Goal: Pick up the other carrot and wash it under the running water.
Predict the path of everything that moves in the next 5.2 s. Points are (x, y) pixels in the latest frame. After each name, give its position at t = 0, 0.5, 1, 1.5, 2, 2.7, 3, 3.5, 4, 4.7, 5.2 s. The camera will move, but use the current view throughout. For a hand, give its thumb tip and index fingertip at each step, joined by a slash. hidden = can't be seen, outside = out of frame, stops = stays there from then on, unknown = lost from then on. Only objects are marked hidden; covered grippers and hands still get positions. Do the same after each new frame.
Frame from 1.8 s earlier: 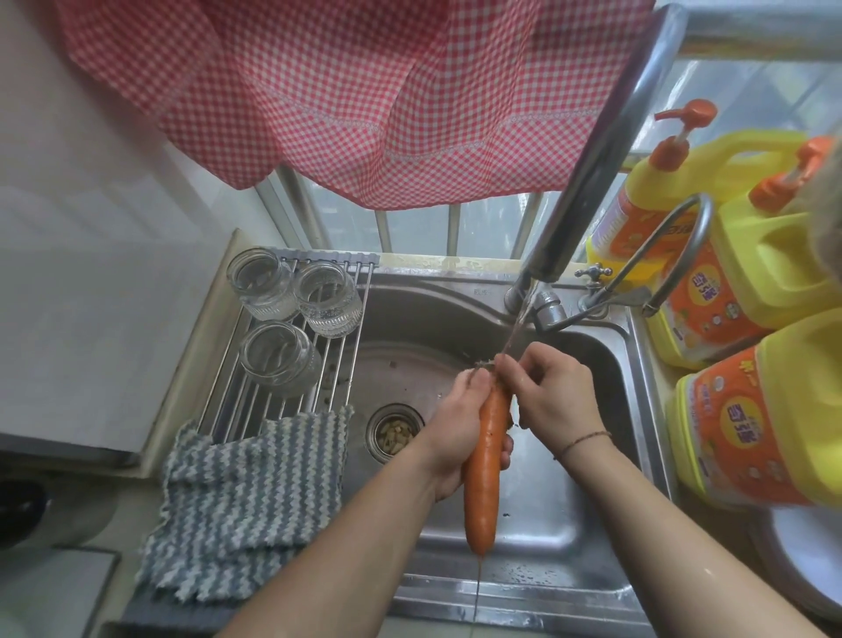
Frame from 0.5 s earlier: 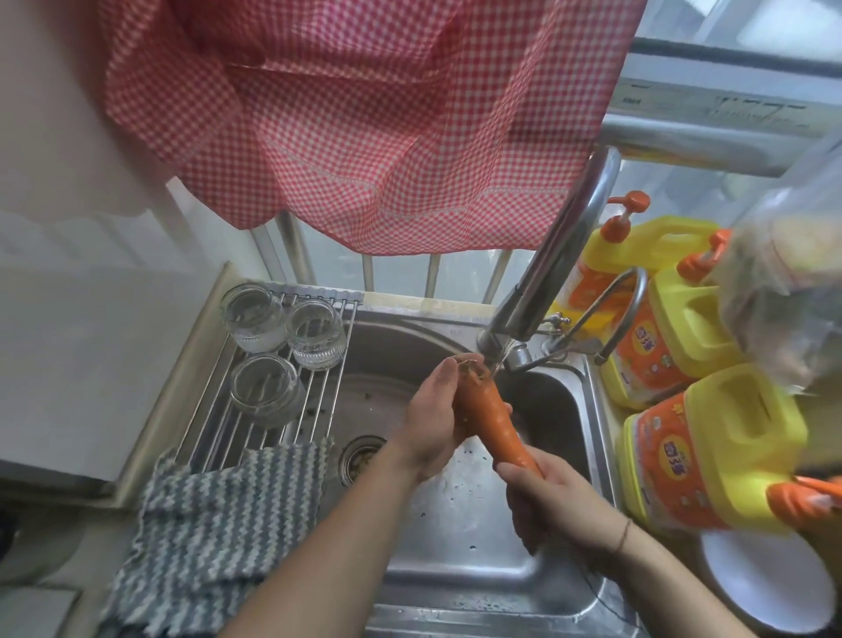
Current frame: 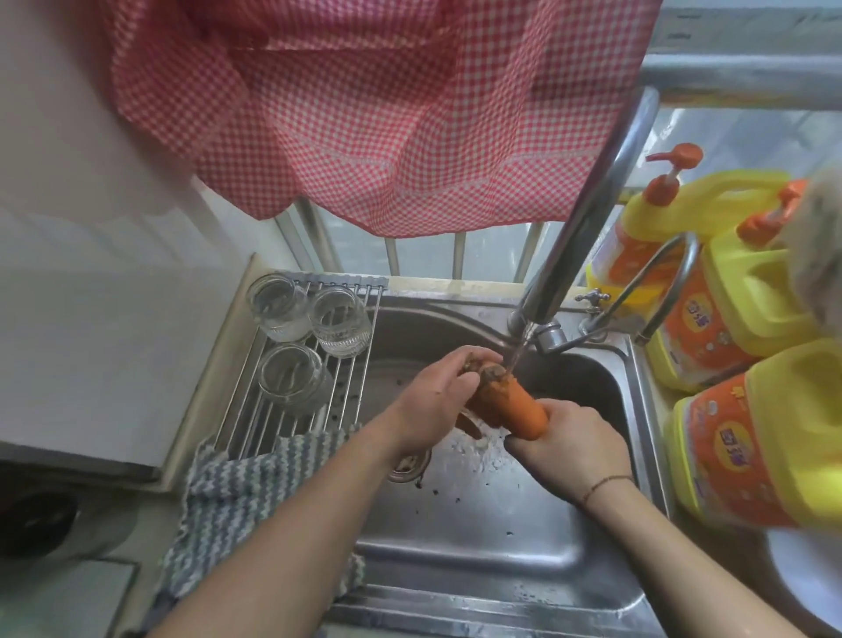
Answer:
orange carrot: (524, 414) (542, 425) (535, 430) (536, 431) (535, 429) (534, 430) (535, 436) (538, 436) (538, 436) (532, 441) (528, 440)
left hand: (476, 372)/(499, 362) (501, 393)/(526, 385) (490, 395)/(518, 393) (491, 400)/(519, 394) (487, 394)/(518, 385) (492, 392)/(522, 389) (495, 389)/(520, 401) (497, 395)/(523, 400) (495, 396)/(521, 399) (487, 409)/(518, 401) (489, 392)/(516, 403)
right hand: (504, 433)/(522, 433) (526, 437)/(545, 441) (522, 447)/(535, 445) (520, 449)/(535, 447) (515, 449)/(528, 451) (513, 458)/(534, 461) (516, 459)/(534, 462) (519, 459)/(539, 461) (518, 463)/(538, 464) (509, 472)/(530, 470) (516, 458)/(532, 460)

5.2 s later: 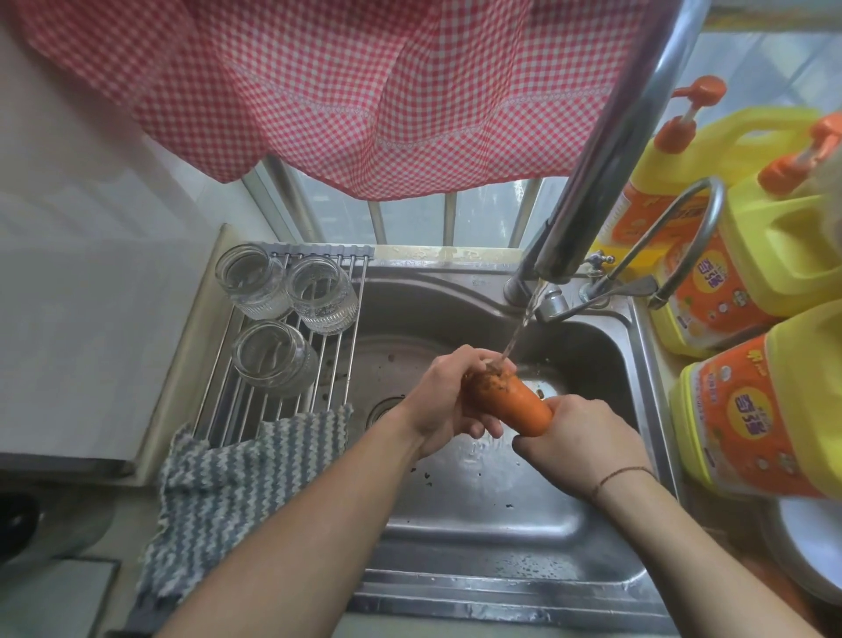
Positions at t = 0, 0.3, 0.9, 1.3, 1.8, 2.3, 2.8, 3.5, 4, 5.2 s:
orange carrot: (531, 416) (532, 416) (537, 411) (533, 412) (541, 400) (536, 395) (537, 396) (531, 400) (528, 403) (535, 409)
left hand: (489, 366)/(517, 376) (495, 370)/(516, 381) (493, 386)/(493, 386) (480, 384)/(488, 384) (497, 373)/(496, 371) (493, 378)/(503, 365) (494, 377)/(507, 362) (491, 387)/(507, 362) (492, 380)/(506, 361) (496, 373)/(514, 364)
right hand: (518, 434)/(535, 435) (529, 429)/(545, 430) (543, 415)/(556, 412) (537, 421)/(546, 418) (544, 410)/(553, 406) (545, 402)/(553, 400) (548, 402)/(555, 398) (541, 404)/(549, 400) (538, 407)/(543, 404) (535, 412)/(550, 411)

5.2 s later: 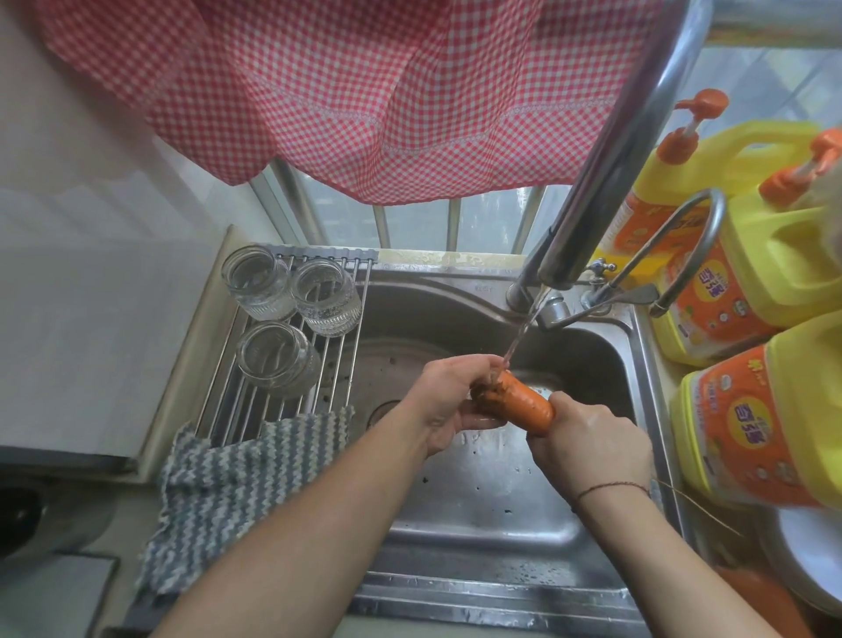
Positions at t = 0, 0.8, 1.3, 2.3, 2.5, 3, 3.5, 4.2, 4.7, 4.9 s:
orange carrot: (535, 414) (533, 422) (530, 418) (507, 411) (499, 417) (494, 448) (488, 450) (472, 452) (463, 452) (461, 451)
left hand: (497, 377)/(515, 369) (484, 388)/(508, 373) (497, 382)/(514, 360) (485, 337)/(480, 351) (440, 342)/(501, 371) (454, 346)/(520, 372) (466, 340)/(516, 388) (466, 348)/(496, 404) stops
right hand: (536, 417)/(550, 417) (522, 435)/(537, 438) (494, 449)/(525, 447) (503, 412)/(516, 419) (481, 433)/(493, 424) (475, 359)/(508, 388) (493, 367)/(509, 391) (495, 373)/(514, 395) (486, 375)/(504, 396) (486, 376)/(511, 394)

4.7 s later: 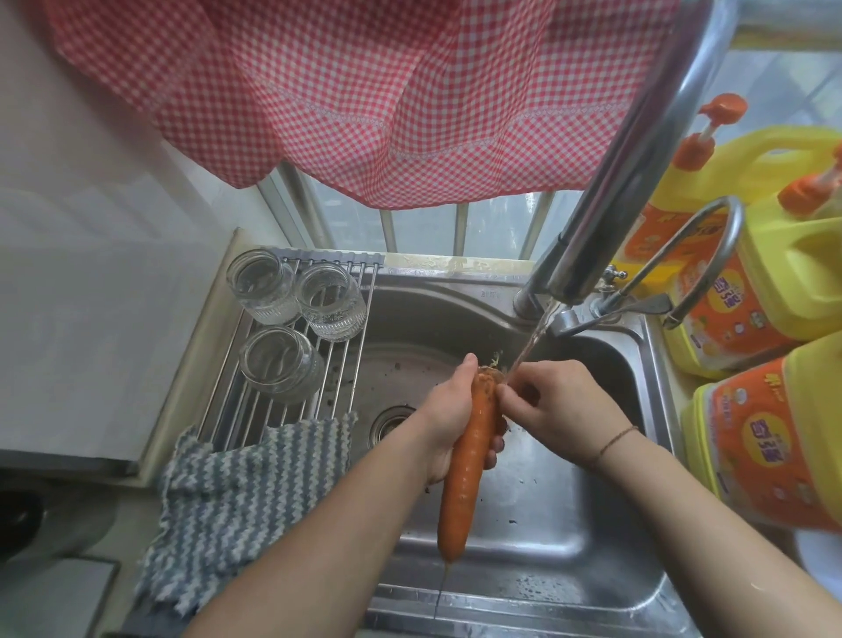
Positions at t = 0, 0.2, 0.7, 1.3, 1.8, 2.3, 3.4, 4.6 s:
orange carrot: (467, 463) (465, 463) (459, 472) (450, 487) (467, 466) (496, 442) (487, 451) (497, 454)
left hand: (475, 355)/(509, 415) (475, 356)/(504, 416) (478, 376)/(507, 430) (487, 392)/(509, 446) (482, 364)/(516, 417) (458, 348)/(497, 372) (450, 356)/(497, 384) (453, 357)/(501, 386)
right hand: (491, 385)/(510, 406) (491, 386)/(517, 405) (498, 404)/(500, 396) (501, 408)/(507, 416) (505, 391)/(500, 381) (501, 364)/(492, 366) (486, 376)/(479, 380) (489, 379)/(490, 391)

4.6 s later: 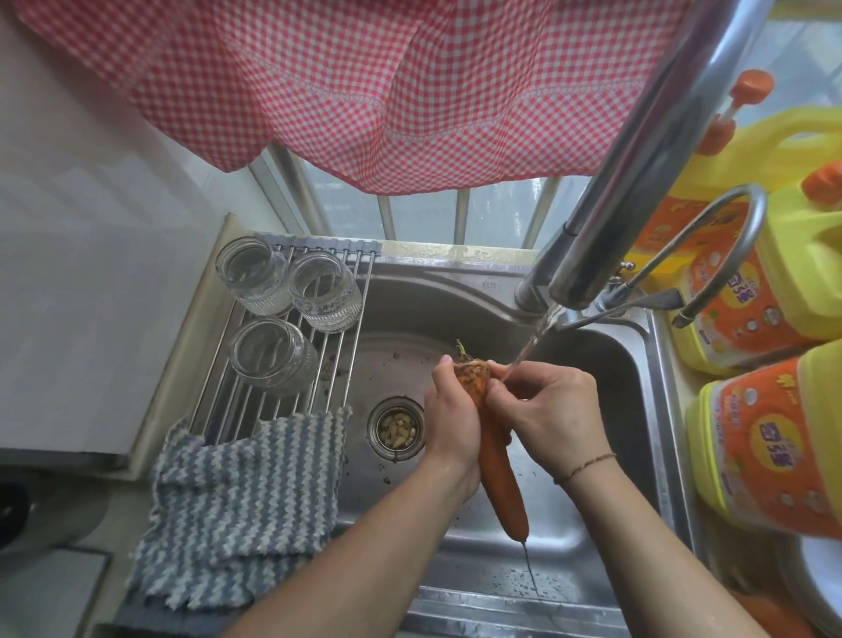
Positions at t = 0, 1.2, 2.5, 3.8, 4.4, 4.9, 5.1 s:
orange carrot: (493, 454) (510, 450) (514, 451) (507, 447) (500, 451) (496, 457) (490, 454)
left hand: (451, 353)/(500, 382) (461, 351)/(510, 371) (476, 378)/(496, 358) (482, 376)/(499, 362) (480, 370)/(503, 363) (455, 352)/(492, 377) (463, 350)/(484, 366)
right hand: (487, 376)/(487, 390) (479, 369)/(490, 379) (502, 367)/(512, 401) (503, 382)/(504, 392) (501, 385)/(494, 388) (519, 370)/(501, 369) (543, 377)/(534, 399)

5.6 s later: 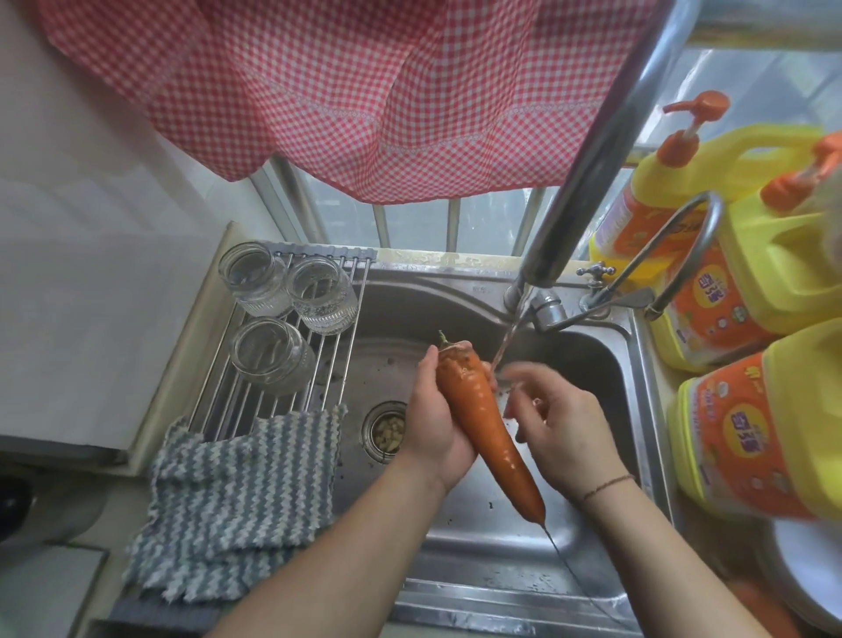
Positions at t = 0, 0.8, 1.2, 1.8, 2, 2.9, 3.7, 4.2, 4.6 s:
orange carrot: (488, 434) (512, 415) (532, 420) (524, 398) (528, 396) (524, 405) stops
left hand: (440, 342)/(480, 349) (480, 346)/(493, 353) (496, 385)/(526, 368) (484, 364)/(522, 347) (491, 360)/(522, 338) (485, 368)/(516, 364) (475, 382)/(505, 376) (473, 378)/(503, 379) (494, 358)/(505, 382)
right hand: (511, 387)/(499, 392) (493, 426)/(518, 384) (520, 439)/(544, 411) (511, 423)/(522, 401) (511, 424)/(523, 401) (509, 431)/(517, 398) (504, 452)/(490, 416) (515, 456)/(498, 427) (505, 443)/(500, 416)

